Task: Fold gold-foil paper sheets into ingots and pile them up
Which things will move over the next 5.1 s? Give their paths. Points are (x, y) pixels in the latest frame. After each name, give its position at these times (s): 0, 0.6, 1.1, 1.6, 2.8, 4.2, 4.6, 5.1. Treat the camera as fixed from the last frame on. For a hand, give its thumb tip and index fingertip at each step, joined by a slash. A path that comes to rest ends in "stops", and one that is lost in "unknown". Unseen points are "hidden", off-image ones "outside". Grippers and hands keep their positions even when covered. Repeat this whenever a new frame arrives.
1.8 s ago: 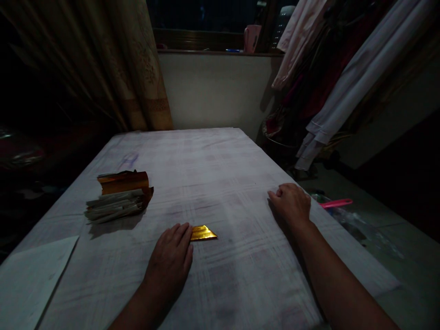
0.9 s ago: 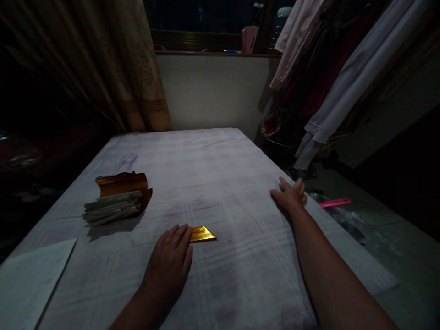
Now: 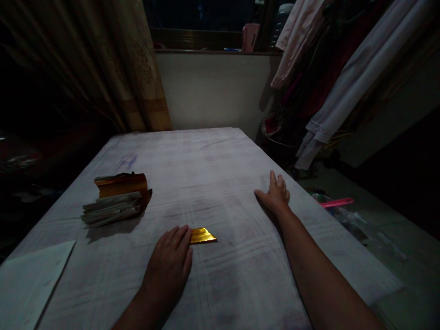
folded gold-foil paper: (198, 237) (198, 237) (198, 237) (198, 237) (186, 246) (196, 244) stops
left hand: (188, 248)/(191, 231) (191, 259)/(191, 234) (188, 261)/(188, 236) (195, 270)/(196, 241) (180, 254)/(183, 246) (187, 259)/(190, 251) (195, 263)/(194, 263) (193, 261)/(193, 265)
right hand: (255, 189)/(267, 175) (204, 263)/(199, 233) (201, 272)/(194, 239) (199, 277)/(194, 241) (216, 262)/(208, 246) (198, 260)/(198, 261) stops

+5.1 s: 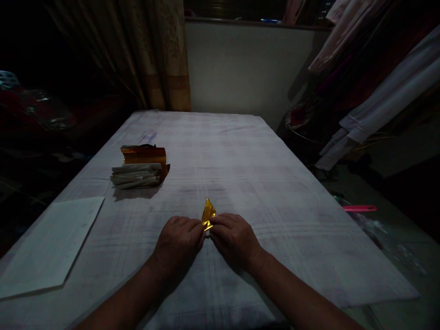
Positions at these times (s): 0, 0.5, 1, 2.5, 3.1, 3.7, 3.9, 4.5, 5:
folded gold-foil paper: (208, 217) (207, 216) (207, 217) (205, 214) (203, 212) stops
left hand: (204, 230)/(204, 234) (194, 232)/(198, 237) (196, 235)/(203, 234) (198, 229)/(199, 231) (192, 226)/(198, 216) (195, 237)/(204, 227) (192, 240)/(205, 228) (190, 239)/(203, 226) (190, 239)/(201, 226)
right hand: (212, 231)/(208, 231) (212, 233)/(206, 231) (208, 232)/(206, 230) (214, 241)/(203, 226) (213, 241)/(203, 226) (212, 241)/(204, 225) (213, 241)/(203, 223) (214, 236)/(205, 223) (214, 226)/(208, 219)

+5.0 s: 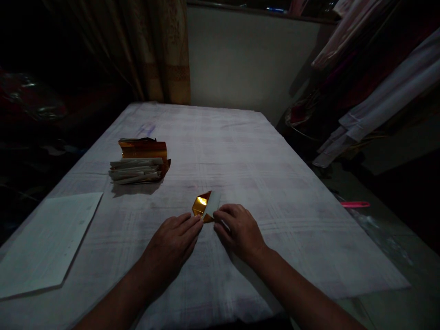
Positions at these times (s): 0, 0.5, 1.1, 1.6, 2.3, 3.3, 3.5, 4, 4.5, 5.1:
folded gold-foil paper: (206, 206) (204, 206) (202, 208) (202, 208) (201, 207) (201, 218) (199, 218) (194, 218) stops
left hand: (194, 236)/(205, 223) (194, 236)/(205, 222) (194, 235)/(205, 222) (194, 237)/(204, 223) (194, 235)/(205, 223) (185, 225)/(191, 227) (191, 237)/(198, 233) (198, 234)/(201, 236) (196, 230)/(197, 232) (200, 233)/(204, 228)
right hand: (217, 223)/(211, 216) (211, 216)/(211, 219) (208, 214)/(213, 219) (208, 212)/(212, 218) (213, 211)/(218, 209) (223, 227)/(212, 218) (217, 226)/(209, 221) (209, 227)/(207, 229) (209, 225)/(208, 224) (208, 223)/(207, 222)

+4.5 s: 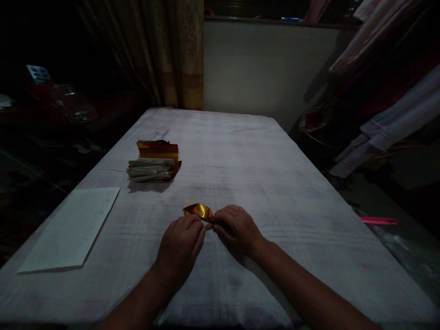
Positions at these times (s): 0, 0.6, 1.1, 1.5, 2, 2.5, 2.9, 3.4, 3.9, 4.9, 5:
folded gold-foil paper: (201, 216) (200, 215) (199, 215) (199, 215) (199, 215) (199, 216) (199, 215) (199, 216) (204, 215) (210, 215) (211, 214)
left hand: (202, 229)/(203, 231) (205, 232)/(210, 228) (205, 232)/(209, 228) (205, 232)/(210, 229) (199, 241)/(213, 229) (191, 241)/(202, 233) (189, 242)/(204, 232) (193, 239)/(204, 232) (188, 225)/(195, 218) (198, 216)/(199, 215) (198, 216)/(199, 216)
right hand: (215, 225)/(214, 225) (214, 223)/(213, 222) (217, 230)/(209, 223) (217, 234)/(208, 226) (217, 236)/(209, 227) (218, 235)/(209, 226) (213, 235)/(207, 233) (217, 232)/(209, 227) (217, 230)/(210, 227) (224, 224)/(217, 220) (224, 224)/(217, 217)

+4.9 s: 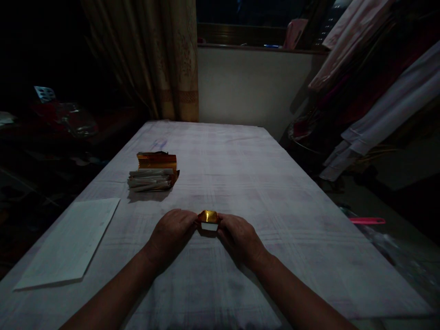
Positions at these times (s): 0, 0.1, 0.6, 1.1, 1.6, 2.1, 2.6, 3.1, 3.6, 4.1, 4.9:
left hand: (197, 222)/(198, 222) (198, 222)/(198, 223) (197, 224)/(198, 225) (197, 224)/(196, 226) (198, 216)/(197, 221) (198, 216)/(197, 220) (200, 219)/(207, 215) (202, 223)/(208, 214) (203, 236)/(205, 214) (198, 233)/(203, 214) (197, 231)/(199, 214)
right hand: (222, 229)/(216, 226) (223, 229)/(215, 223) (220, 227)/(215, 227) (221, 225)/(218, 225) (220, 218)/(220, 220) (220, 216)/(219, 217) (210, 226)/(206, 211) (213, 232)/(213, 209) (214, 231)/(214, 209) (206, 235)/(207, 211) (213, 233)/(212, 212)

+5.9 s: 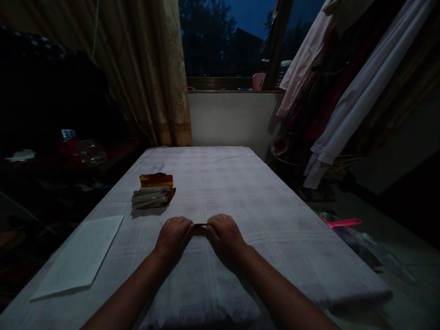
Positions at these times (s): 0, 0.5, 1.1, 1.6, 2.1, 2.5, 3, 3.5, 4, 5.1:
folded gold-foil paper: (200, 226) (207, 223) (207, 223) (204, 222) (204, 216) (203, 204) stops
left hand: (192, 223)/(191, 230) (200, 235)/(203, 223) (194, 234)/(200, 224) (197, 225)/(195, 224) (195, 214)/(196, 217) (195, 204)/(195, 208) (193, 207)/(194, 206) (192, 207)/(193, 211) (193, 208)/(194, 212) (191, 204)/(194, 205)
right hand: (208, 225)/(206, 227) (211, 218)/(208, 211) (214, 230)/(213, 216) (211, 225)/(211, 219) (213, 219)/(212, 220) (209, 203)/(207, 205) (210, 205)/(205, 204) (209, 207)/(205, 208) stops

